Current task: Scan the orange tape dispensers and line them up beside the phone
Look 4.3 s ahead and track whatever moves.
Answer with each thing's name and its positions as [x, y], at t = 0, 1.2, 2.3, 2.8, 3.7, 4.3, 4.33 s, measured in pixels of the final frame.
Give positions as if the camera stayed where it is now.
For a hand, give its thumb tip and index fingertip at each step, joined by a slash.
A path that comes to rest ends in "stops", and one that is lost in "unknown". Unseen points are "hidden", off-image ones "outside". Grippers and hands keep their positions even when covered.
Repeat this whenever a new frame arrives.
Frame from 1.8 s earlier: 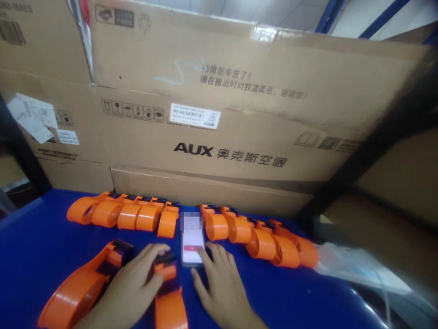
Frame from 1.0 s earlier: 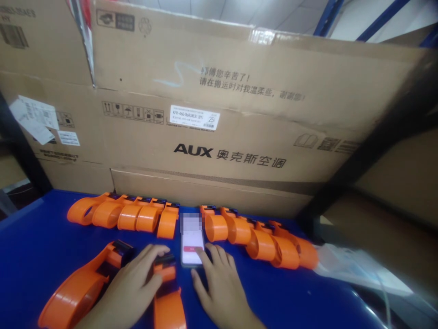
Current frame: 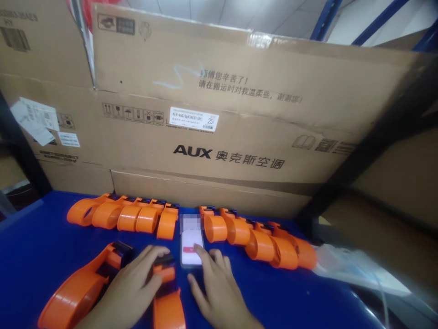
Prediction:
right hand: [196, 273]/[194, 247] [197, 275]/[192, 252] [193, 275]/[193, 246] [210, 265]/[202, 248] [216, 262]/[206, 257] [218, 262]/[207, 252] [218, 262]/[207, 252]

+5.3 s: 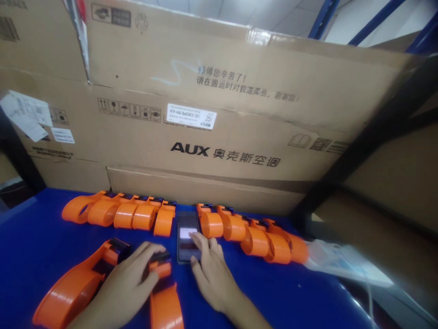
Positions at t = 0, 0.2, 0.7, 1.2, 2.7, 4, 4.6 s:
right hand: [195, 255]/[192, 233] [201, 254]/[195, 235] [204, 257]/[196, 248] [204, 259]/[196, 251] [200, 252]/[199, 234] [194, 251]/[198, 228] [193, 253]/[198, 229]

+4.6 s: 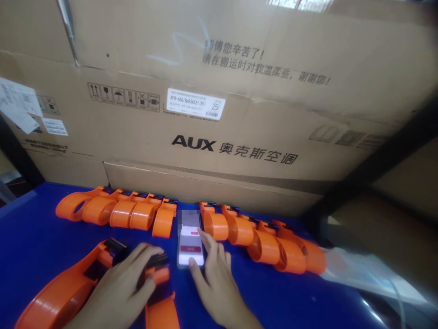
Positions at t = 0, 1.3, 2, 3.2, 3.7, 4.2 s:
right hand: [194, 258]/[200, 232] [186, 255]/[192, 230] [193, 271]/[195, 246] [200, 270]/[198, 249] [194, 272]/[195, 248] [195, 271]/[196, 249]

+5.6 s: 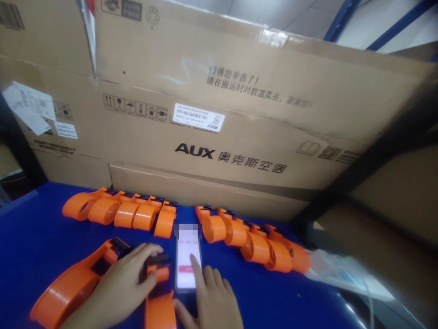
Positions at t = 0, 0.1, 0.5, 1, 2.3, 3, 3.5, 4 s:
right hand: [181, 296]/[191, 254] [187, 299]/[194, 255] [192, 292]/[194, 249] [205, 273]/[203, 248] [199, 276]/[194, 252] [197, 274]/[194, 247] [196, 274]/[193, 247] [203, 268]/[199, 246]

